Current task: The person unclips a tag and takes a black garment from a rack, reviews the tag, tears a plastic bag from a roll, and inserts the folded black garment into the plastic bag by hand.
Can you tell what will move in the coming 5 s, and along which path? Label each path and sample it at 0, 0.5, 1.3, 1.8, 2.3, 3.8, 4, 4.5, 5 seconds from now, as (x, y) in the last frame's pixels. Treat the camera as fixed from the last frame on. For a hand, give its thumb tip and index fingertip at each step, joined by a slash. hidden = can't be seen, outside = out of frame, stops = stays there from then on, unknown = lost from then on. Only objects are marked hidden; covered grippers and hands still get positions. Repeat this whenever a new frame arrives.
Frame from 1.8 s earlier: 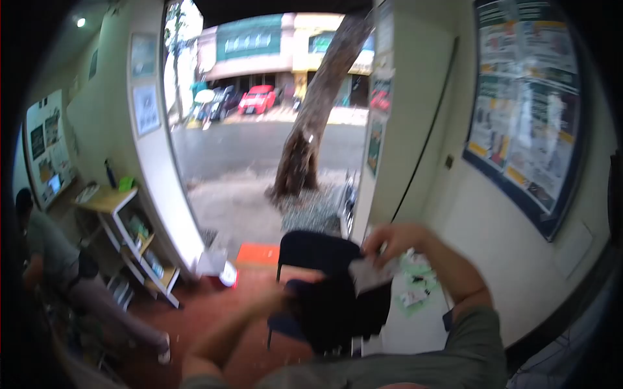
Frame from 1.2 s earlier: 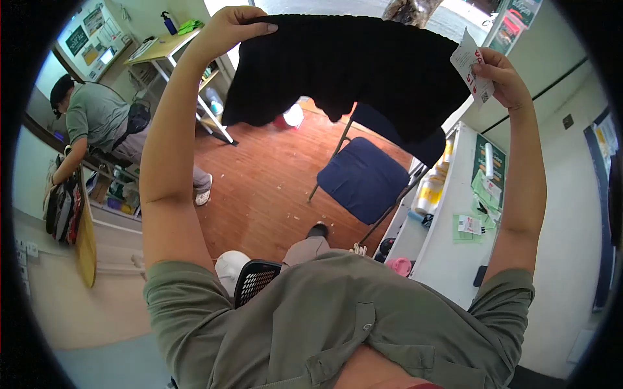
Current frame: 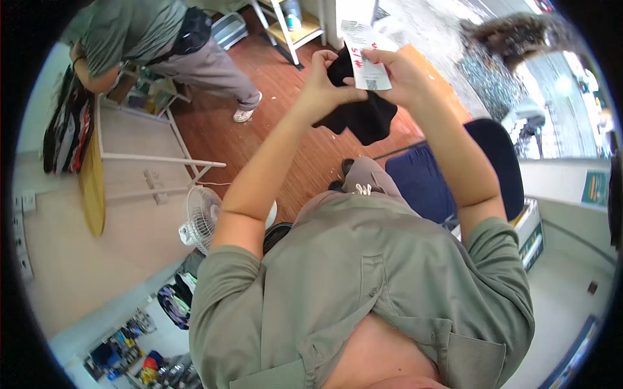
black garment: (362, 112) (252, 87) (297, 166) (377, 178) (367, 179) (366, 185) (368, 187) (369, 194) (373, 201)
white paper tag with red writing: (365, 56) (262, 62) (286, 143) (383, 128) (369, 150) (406, 196) (399, 183) (370, 154) (362, 190)
left hand: (364, 87)/(337, 60) (254, 56)/(252, 47) (286, 198)/(276, 195) (413, 195)/(405, 189) (339, 203)/(336, 202) (371, 193)/(361, 200) (367, 194)/(356, 197) (351, 199)/(345, 199) (368, 206)/(362, 217)
right hand: (367, 50)/(356, 51) (270, 55)/(262, 50) (286, 145)/(284, 144) (377, 126)/(373, 128) (370, 147)/(370, 144) (404, 187)/(401, 186) (396, 175)/(392, 176) (372, 152)/(368, 153) (362, 190)/(359, 187)

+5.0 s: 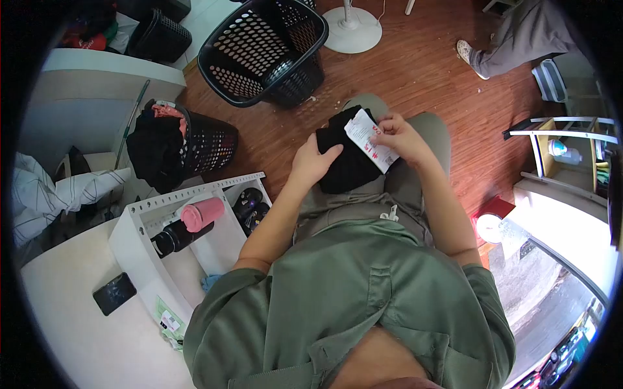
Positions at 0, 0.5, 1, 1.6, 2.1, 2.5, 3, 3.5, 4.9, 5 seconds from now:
black garment: (346, 158) (337, 156) (380, 44) outside hidden hidden (125, 122) (85, 196) (93, 36) (93, 32)
white paper tag with red writing: (371, 140) (363, 140) (409, 23) outside hidden hidden (119, 109) (82, 187) (94, 35) (94, 29)
left hand: (340, 147)/(319, 137) (340, 131)/(336, 125) (374, 36)/(370, 40) outside unknown
right hand: (373, 139)/(378, 137) (366, 141)/(372, 137) (412, 22)/(408, 22) unknown

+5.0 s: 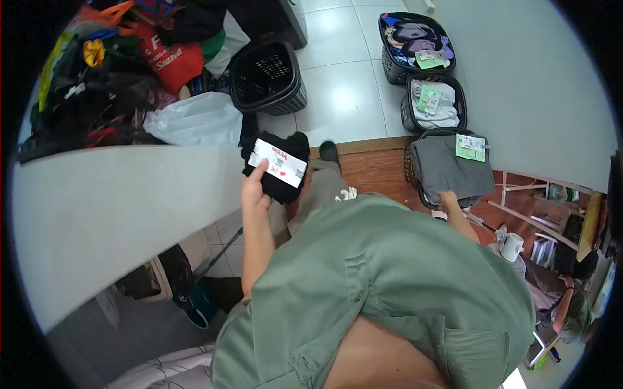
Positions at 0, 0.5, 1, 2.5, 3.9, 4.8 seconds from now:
black garment: (277, 170) (269, 71) (277, 67) (290, 115) (335, 10) outside
white paper tag with red writing: (277, 162) (271, 63) (281, 58) (295, 100) (336, 7) outside
left hand: (265, 160)/(266, 153) (261, 58)/(262, 59) (272, 53)/(274, 55) (285, 94)/(285, 92) (332, 0)/(327, 2) outside
right hand: (433, 199)/(435, 200) (397, 127)/(398, 131) (399, 157)/(398, 161) (406, 216)/(404, 217) (406, 163)/(405, 166) (396, 7)/(396, 10)

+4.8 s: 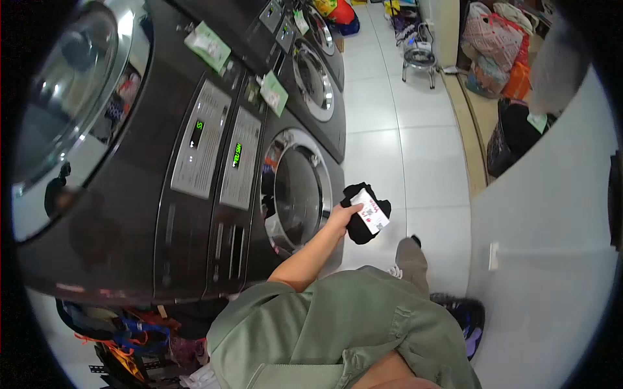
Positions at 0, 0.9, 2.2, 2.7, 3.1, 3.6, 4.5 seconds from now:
black garment: (364, 214) (388, 34) (363, 21) (344, 18) (335, 13) (337, 6) (342, 7)
white paper tag with red writing: (370, 211) (391, 31) (359, 19) (342, 17) (334, 12) (334, 7) (338, 8)
left hand: (363, 204)/(361, 201) (385, 28)/(384, 31) (355, 17)/(354, 21) (337, 16)/(338, 19) (329, 12)/(330, 15) (332, 5)/(331, 9) (336, 6)/(336, 10)
right hand: (437, 305)/(436, 306) (473, 122)/(473, 125) (436, 40)/(438, 42) (382, 30)/(384, 32) (341, 1)/(342, 2) outside outside

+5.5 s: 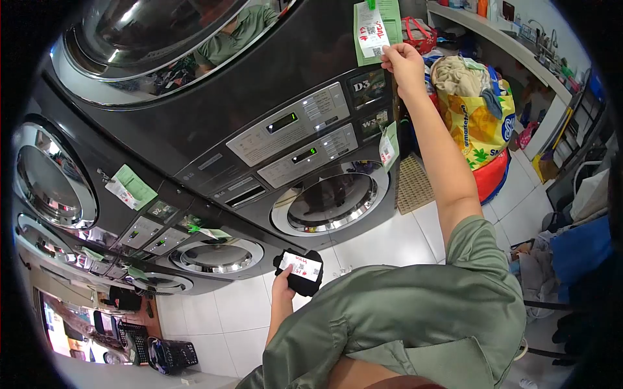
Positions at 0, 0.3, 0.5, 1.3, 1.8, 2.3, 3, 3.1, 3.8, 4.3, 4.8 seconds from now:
black garment: (301, 273) (303, 273) (305, 274) (258, 329) (208, 355) (174, 359) (143, 338) (137, 335) (124, 335) (116, 331) (116, 337)
white paper tag with red writing: (301, 266) (303, 266) (305, 267) (250, 326) (200, 352) (166, 356) (138, 335) (132, 334) (120, 333) (112, 329) (112, 336)
left hand: (291, 266)/(293, 262) (292, 266)/(295, 262) (294, 266)/(296, 262) (237, 334)/(238, 331) (190, 357)/(193, 356) (158, 359)/(161, 358) (132, 337)/(134, 338) (126, 335)/(128, 335) (116, 334)/(117, 334) (108, 329)/(110, 329) (109, 336)/(110, 337)
right hand: (384, 46)/(387, 49) (393, 50)/(405, 45) (392, 125)/(233, 210) (174, 318)/(172, 318) (259, 279)/(263, 275) (158, 311)/(160, 311) (152, 300)/(154, 300) (150, 300)/(151, 299) (126, 301)/(127, 301) (117, 298)/(118, 298) (113, 301)/(114, 300)

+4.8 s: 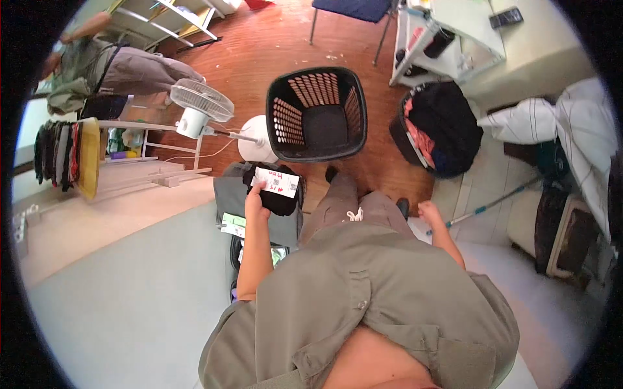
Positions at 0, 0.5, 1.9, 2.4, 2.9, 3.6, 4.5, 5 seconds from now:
black garment: (276, 191) (265, 165) (85, 135) (94, 168) (79, 148) (79, 148) hidden hidden
white paper tag with red writing: (275, 182) (264, 157) (69, 131) (81, 167) (80, 167) (80, 167) hidden hidden
left hand: (264, 180)/(266, 176) (245, 160)/(249, 157) (65, 133)/(68, 131) (69, 173)/(72, 195) (69, 130)/(59, 143) (87, 101)/(81, 111) (111, 113)/(111, 117) (157, 106)/(152, 108)
right hand: (418, 203)/(418, 205) (424, 166)/(425, 170) (332, 44)/(335, 47) (312, 40)/(316, 41) (254, 25)/(258, 25) (149, 55)/(150, 56) (119, 127)/(120, 128) (116, 128)/(116, 130)

